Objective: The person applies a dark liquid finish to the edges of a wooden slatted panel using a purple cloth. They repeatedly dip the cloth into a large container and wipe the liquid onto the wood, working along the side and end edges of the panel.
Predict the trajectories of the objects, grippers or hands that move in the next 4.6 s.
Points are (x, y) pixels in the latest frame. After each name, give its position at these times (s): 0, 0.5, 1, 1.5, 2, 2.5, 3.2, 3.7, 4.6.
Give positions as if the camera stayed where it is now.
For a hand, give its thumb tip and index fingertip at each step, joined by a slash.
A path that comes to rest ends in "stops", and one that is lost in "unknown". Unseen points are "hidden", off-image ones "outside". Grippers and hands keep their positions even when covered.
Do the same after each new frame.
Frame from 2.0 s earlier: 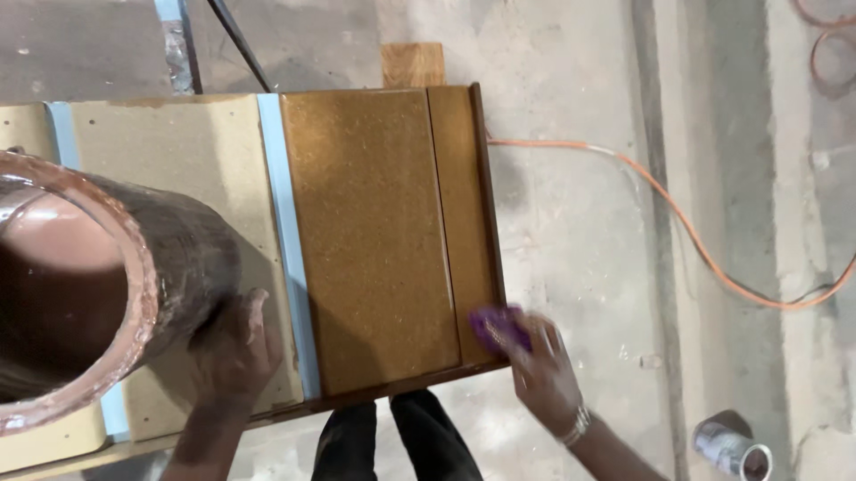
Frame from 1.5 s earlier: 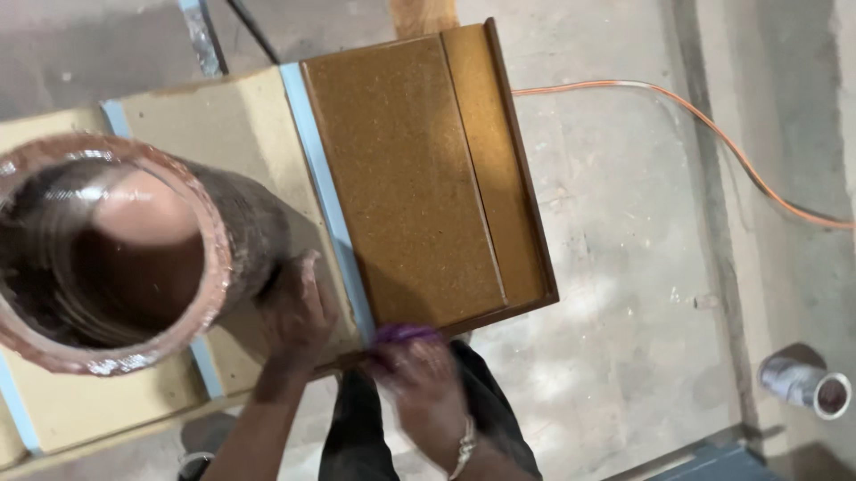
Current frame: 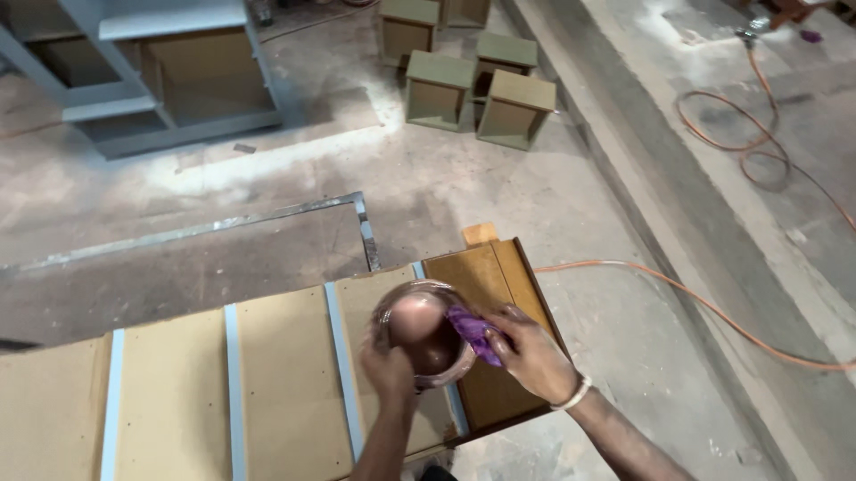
purple cloth: (475, 334) (513, 327) (548, 317) (544, 315) (535, 325) (542, 340) (413, 454) stops
large brown-stained can: (423, 334) (513, 311) (510, 305) (501, 324) stops
left hand: (395, 350)/(385, 314) (479, 319)/(469, 275) (474, 298)/(454, 284) (356, 378)/(356, 359) (357, 405)/(360, 386) (378, 419)/(379, 397) (356, 407)/(368, 383) stops
right hand: (493, 337)/(480, 314) (514, 316)/(509, 304) (566, 323)/(550, 307) (550, 299)/(547, 282) (526, 311)/(532, 304) (543, 327)/(547, 314) (430, 455)/(414, 442) (421, 453)/(411, 445) (431, 453)/(418, 441)

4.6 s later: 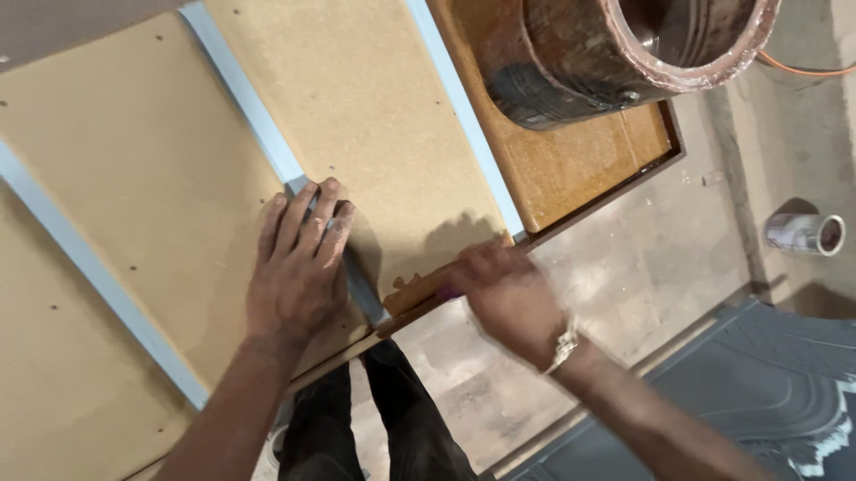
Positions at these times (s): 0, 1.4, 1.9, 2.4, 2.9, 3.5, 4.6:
purple cloth: (452, 289) (480, 278) (489, 285) (369, 344) (344, 354) hidden (260, 396)
left hand: (336, 252)/(347, 208) (334, 251)/(344, 209) (334, 249)/(349, 207) (214, 301)/(225, 257) (172, 307)/(176, 263) (169, 312)/(170, 268) (170, 302)/(166, 258)
right hand: (475, 286)/(453, 274) (475, 287)/(461, 265) (486, 310)/(481, 286) (374, 376)/(340, 352) (349, 371)/(337, 350) (287, 389)/(274, 377) (286, 395)/(282, 383)

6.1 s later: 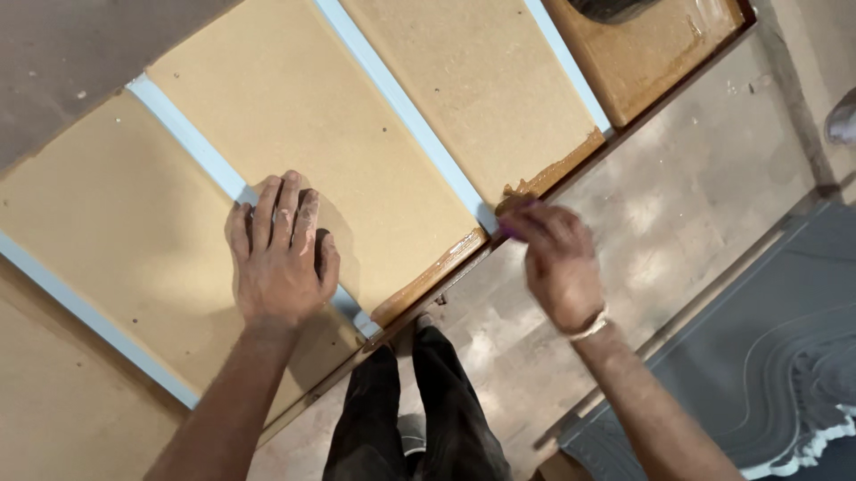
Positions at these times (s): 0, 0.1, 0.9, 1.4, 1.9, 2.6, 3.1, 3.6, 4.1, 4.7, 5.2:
purple cloth: (514, 227) (503, 231) (496, 237) (605, 146) (808, 79) outside outside (633, 90) (321, 378) (334, 370) (269, 426)
left hand: (326, 237)/(310, 197) (326, 237)/(310, 197) (324, 229)/(308, 187) (484, 127)/(481, 71) (494, 117)/(488, 62) (494, 123)/(482, 66) (498, 121)/(482, 68) (400, 157)/(381, 117) (148, 355)/(111, 323) (170, 358)/(145, 316) (171, 355)/(146, 315)
right hand: (528, 253)/(498, 231) (509, 252)/(487, 231) (487, 260)/(510, 228) (602, 167)/(631, 138) (842, 75)/(811, 61) outside outside (682, 101)/(636, 49) (333, 386)/(321, 365) (333, 378)/(325, 365) (272, 420)/(270, 416)

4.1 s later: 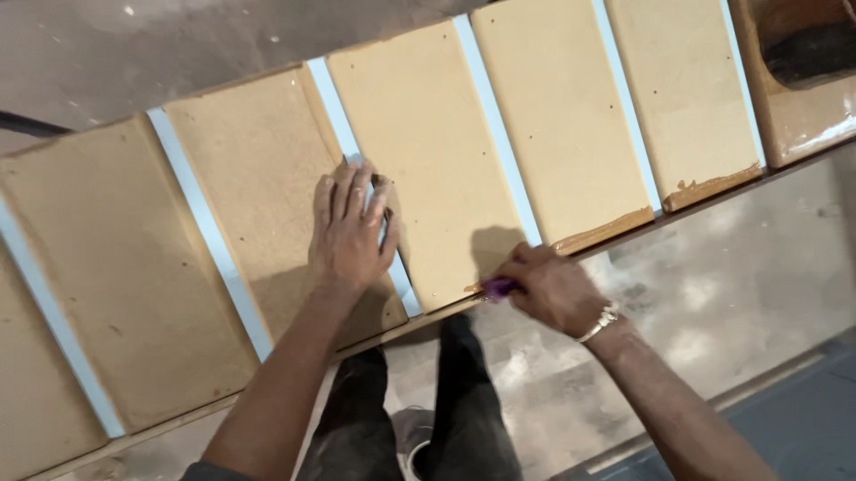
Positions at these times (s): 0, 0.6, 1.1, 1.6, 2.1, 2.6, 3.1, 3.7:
purple cloth: (499, 287) (502, 288) (440, 314) (417, 326) (460, 310) (502, 294) (427, 335) (516, 294)
left hand: (391, 219)/(380, 184) (406, 227)/(399, 190) stops
right hand: (510, 295)/(500, 277) (498, 295)/(495, 282) (445, 310)/(442, 307) (432, 322)/(428, 314) (486, 302)/(472, 286) (508, 291)/(506, 274) (446, 350)/(432, 319) (501, 298)/(512, 283)

